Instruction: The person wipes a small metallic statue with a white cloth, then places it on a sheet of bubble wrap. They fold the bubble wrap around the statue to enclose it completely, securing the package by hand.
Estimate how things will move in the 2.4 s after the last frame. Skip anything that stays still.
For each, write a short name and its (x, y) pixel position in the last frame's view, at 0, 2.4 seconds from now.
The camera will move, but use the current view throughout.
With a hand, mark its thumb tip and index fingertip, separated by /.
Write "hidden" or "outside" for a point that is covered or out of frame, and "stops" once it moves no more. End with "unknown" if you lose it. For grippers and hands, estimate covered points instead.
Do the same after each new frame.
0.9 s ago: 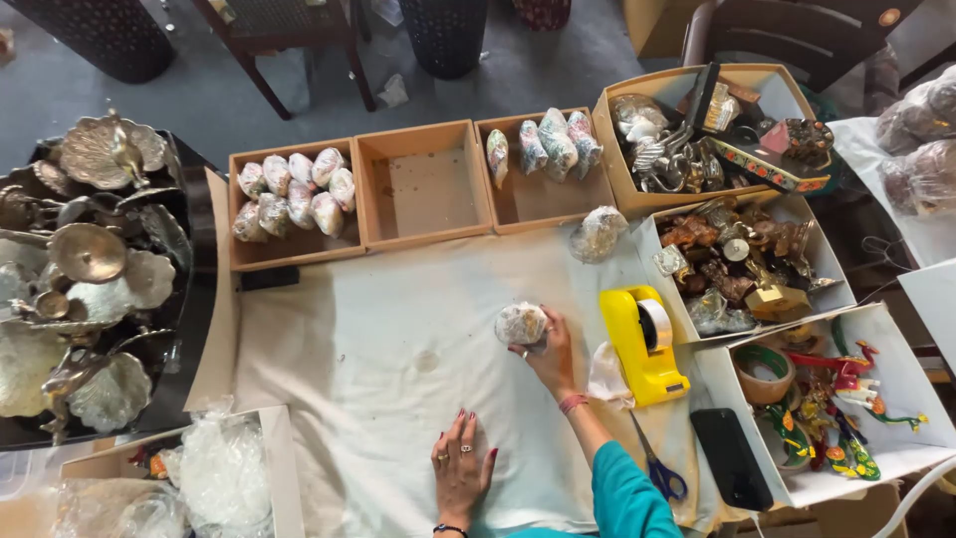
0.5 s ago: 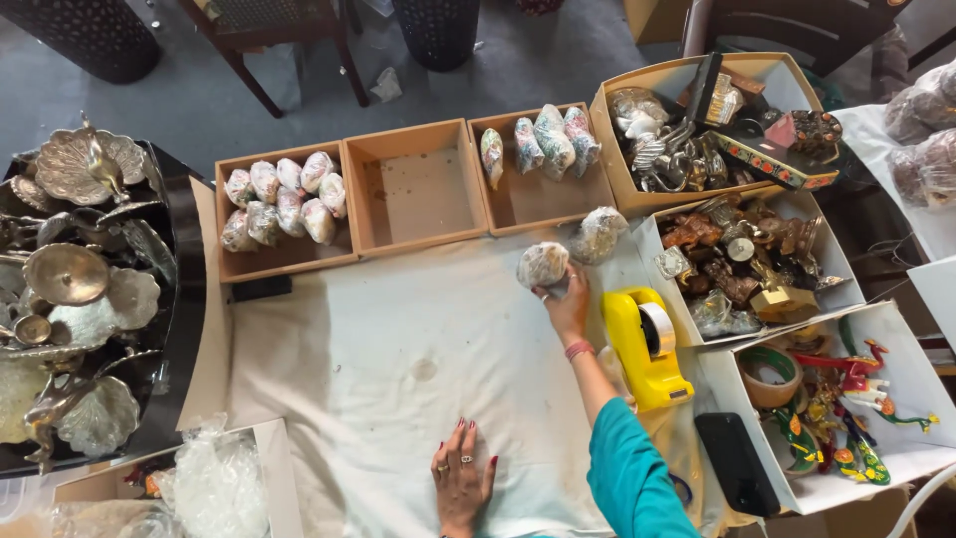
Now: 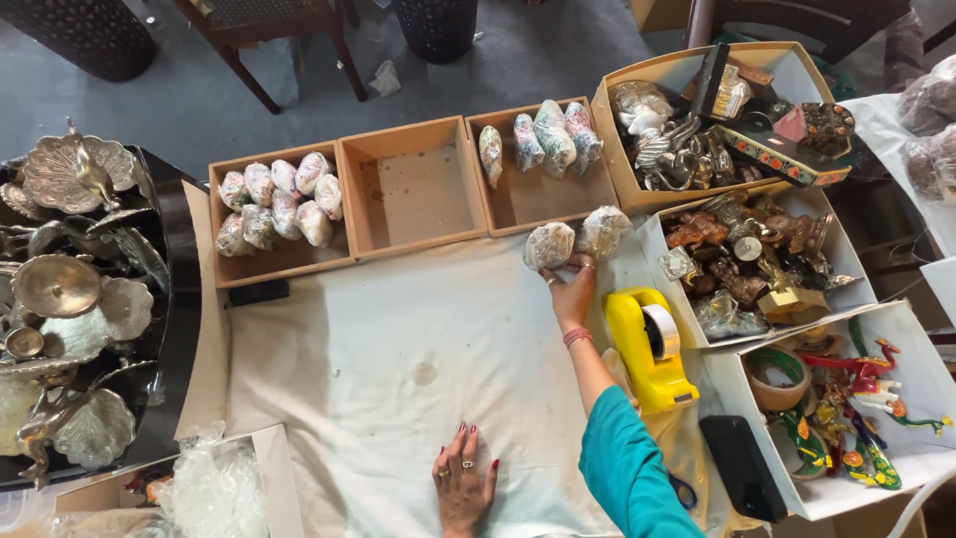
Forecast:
bubble-wrapped statue: (548, 245) (389, 160)
right hand: (542, 271)/(569, 257) (477, 203)/(500, 179)

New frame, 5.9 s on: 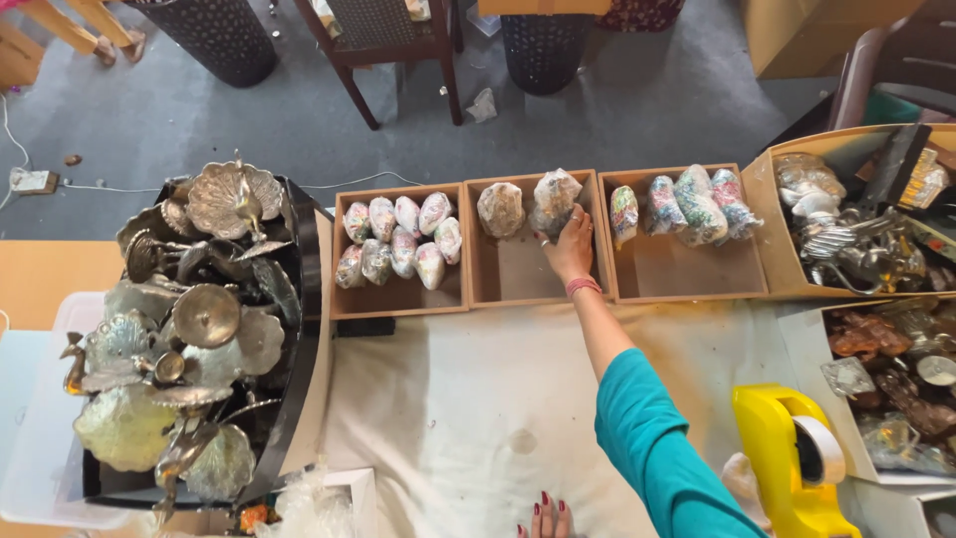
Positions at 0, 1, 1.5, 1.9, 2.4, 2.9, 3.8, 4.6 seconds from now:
small metallic statue: (934, 374) (934, 374) (934, 374) (934, 374) (934, 374) outside outside outside
left hand: (570, 507)/(538, 480) outside/(581, 512) outside/(577, 507) outside/(575, 511) outside/(580, 517) outside/(580, 514) stops
right hand: (541, 232)/(578, 202) (753, 513)/(759, 502) (849, 350)/(909, 336) (840, 276)/(891, 229) (832, 303)/(866, 257) (937, 367)/outside outside outside

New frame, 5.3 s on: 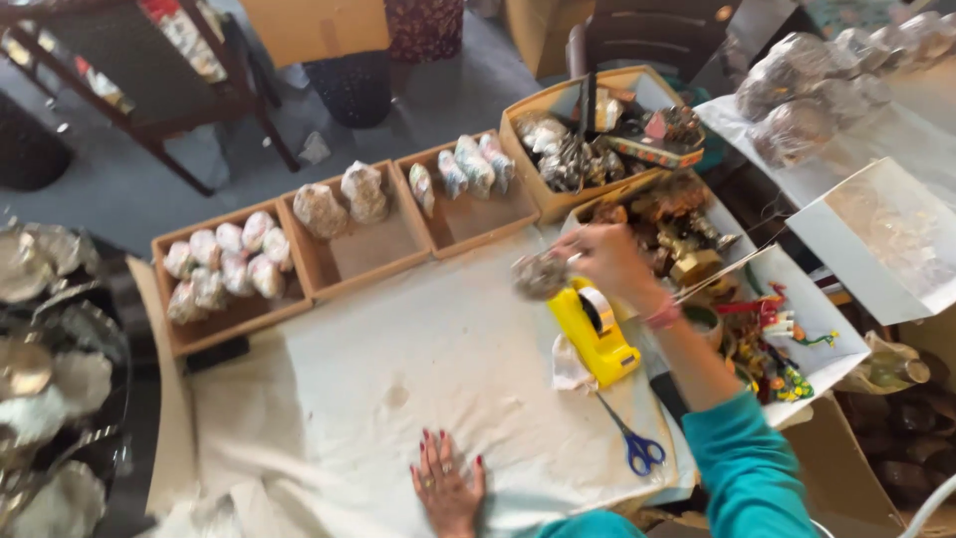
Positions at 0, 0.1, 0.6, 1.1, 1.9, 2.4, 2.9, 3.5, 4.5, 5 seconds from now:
small metallic statue: (539, 275) (490, 325) (444, 374) (444, 374) (457, 378) (436, 413) (453, 423) (455, 456) (473, 449) (474, 434)
white wiping cloth: (569, 365) (569, 365) (569, 365) (550, 401) (535, 381) (460, 410) (455, 417) (453, 412) (451, 399) (467, 391)
left hand: (476, 457)/(442, 432) (475, 457)/(440, 432) (482, 489)/(450, 459) (471, 424)/(419, 403) (470, 389)/(457, 373) (416, 421)/(446, 398) (426, 431)/(451, 415) (439, 440)/(449, 415) (450, 437)/(458, 428) (441, 430)/(461, 435)
right hand: (556, 253)/(556, 245) (505, 301)/(503, 294) (471, 364)/(469, 350) (560, 416)/(542, 393) (544, 393)/(546, 372) (467, 471)/(449, 446) (479, 459)/(453, 441) (477, 459)/(448, 441) (466, 410)/(457, 405) (478, 403)/(471, 394)

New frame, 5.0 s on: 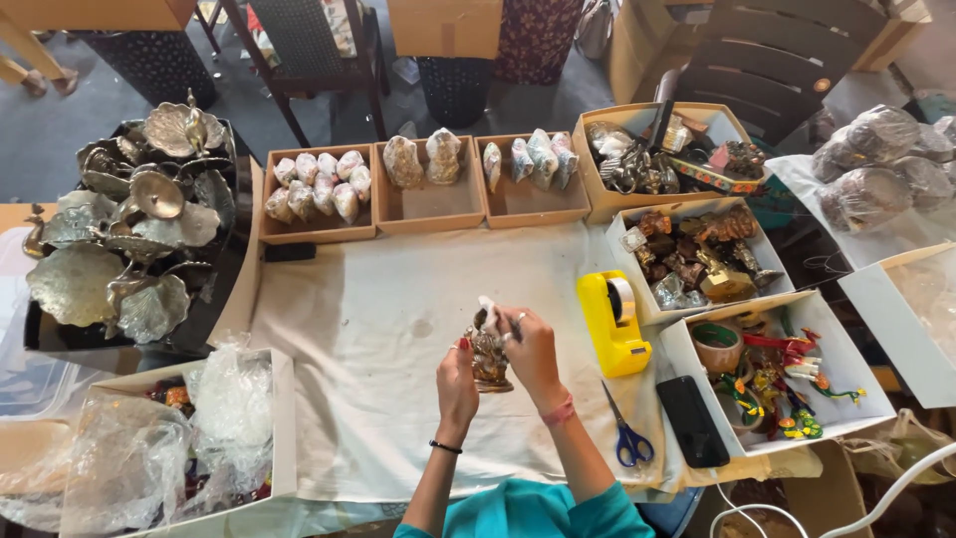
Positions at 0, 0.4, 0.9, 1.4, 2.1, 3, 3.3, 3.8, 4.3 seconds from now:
small metallic statue: (487, 356) (472, 353) (465, 345) (459, 338) (458, 339) (476, 347) (477, 350) (477, 347) (490, 352)
white wiping cloth: (490, 315) (481, 314) (486, 335) (481, 339) (483, 335) (497, 330) (501, 329) (487, 327) (499, 322)
left hand: (461, 342)/(475, 361) (450, 341)/(473, 351) (429, 340)/(462, 344) (426, 339)/(457, 340) (455, 346)/(446, 328) (486, 357)/(472, 333) (484, 358)/(473, 330) (475, 345)/(474, 333) (487, 348)/(484, 333)
right hand: (498, 323)/(493, 314) (489, 355)/(484, 326) (511, 353)/(506, 341) (488, 363)/(482, 355) (499, 354)/(494, 347) (503, 341)/(499, 337) (502, 338)/(503, 334) (495, 352)/(492, 338) (506, 346)/(504, 337)

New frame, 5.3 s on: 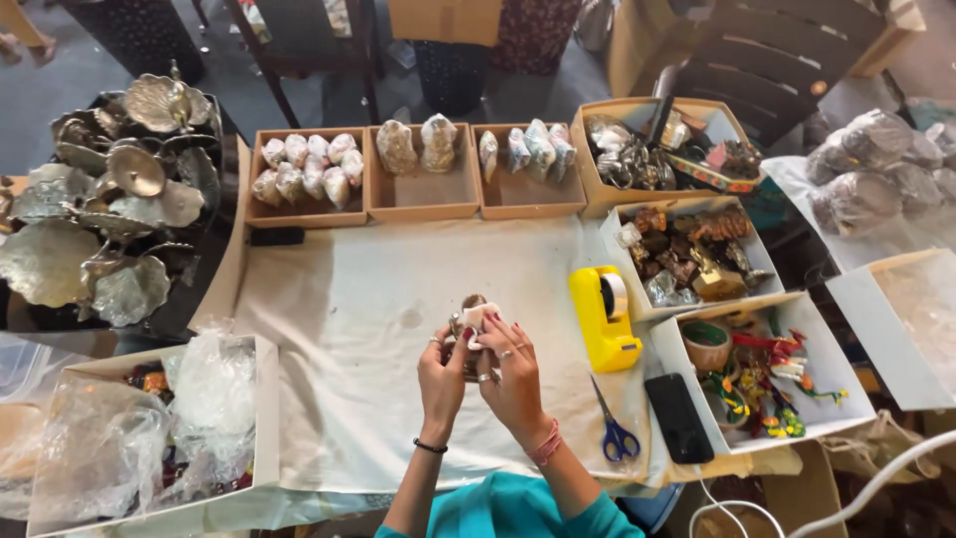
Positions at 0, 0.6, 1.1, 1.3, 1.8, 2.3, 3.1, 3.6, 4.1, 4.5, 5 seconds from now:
small metallic statue: (471, 336) (442, 328) (477, 352) (482, 356) (475, 352) (478, 352) (454, 336) (467, 363) (453, 341) stops
white wiping cloth: (480, 318) (468, 336) (508, 327) (511, 334) (500, 329) (518, 325) (474, 320) (473, 324) (468, 336) (470, 337) (467, 346)
left hand: (462, 334)/(463, 324) (434, 330)/(433, 324) (458, 341)/(463, 328) (469, 346)/(476, 333) (459, 342)/(465, 331) (463, 345)/(465, 331) (452, 339)/(453, 330) (447, 338)/(461, 340) (435, 336)/(447, 334) stops
right hand: (485, 349)/(480, 341) (474, 364)/(469, 357) (517, 332)/(520, 325) (512, 331)/(512, 328) (503, 335)/(503, 327) (529, 326)/(517, 321) (471, 354)/(473, 318) (488, 364)/(466, 331) (473, 369)/(459, 349) (482, 359)/(473, 349) (474, 371)/(462, 356)

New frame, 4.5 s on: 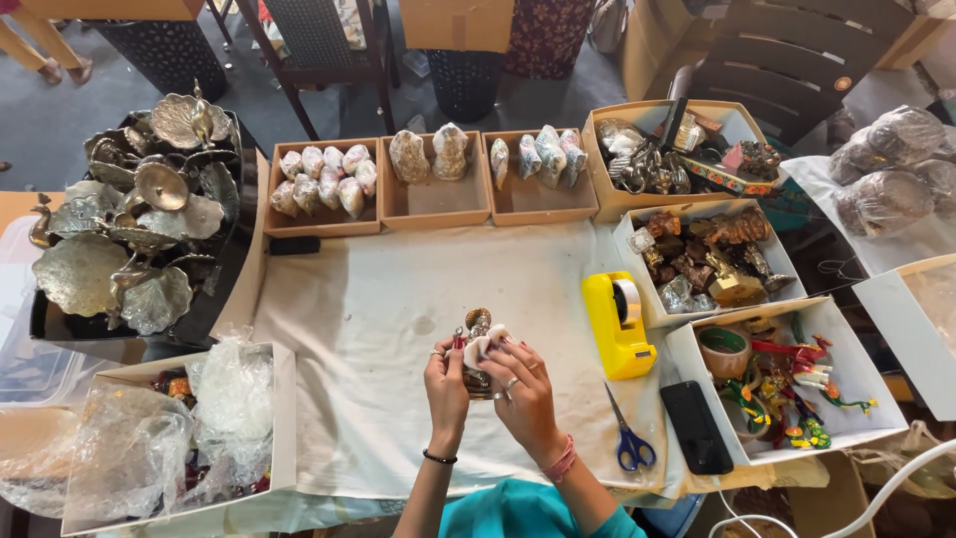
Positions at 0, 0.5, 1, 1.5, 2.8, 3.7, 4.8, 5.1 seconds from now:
small metallic statue: (475, 354) (471, 356) (471, 351) (481, 354) (481, 264) (466, 296) (465, 290) (461, 283)
white wiping cloth: (482, 347) (479, 355) (479, 359) (518, 360) (479, 287) (459, 313) (462, 323) (465, 312)
left hand: (454, 347)/(464, 340) (449, 351)/(458, 344) (450, 353)/(457, 344) (461, 348)/(466, 342) (457, 276)/(483, 266) (446, 300)/(480, 294) (442, 308)/(482, 301) (439, 302)/(469, 289)
right hand: (495, 368)/(485, 358) (487, 380)/(475, 365) (489, 375)/(482, 366) (536, 364)/(533, 357) (499, 291)/(500, 285) (468, 328)/(465, 318) (469, 340)/(467, 330) (480, 328)/(478, 319)

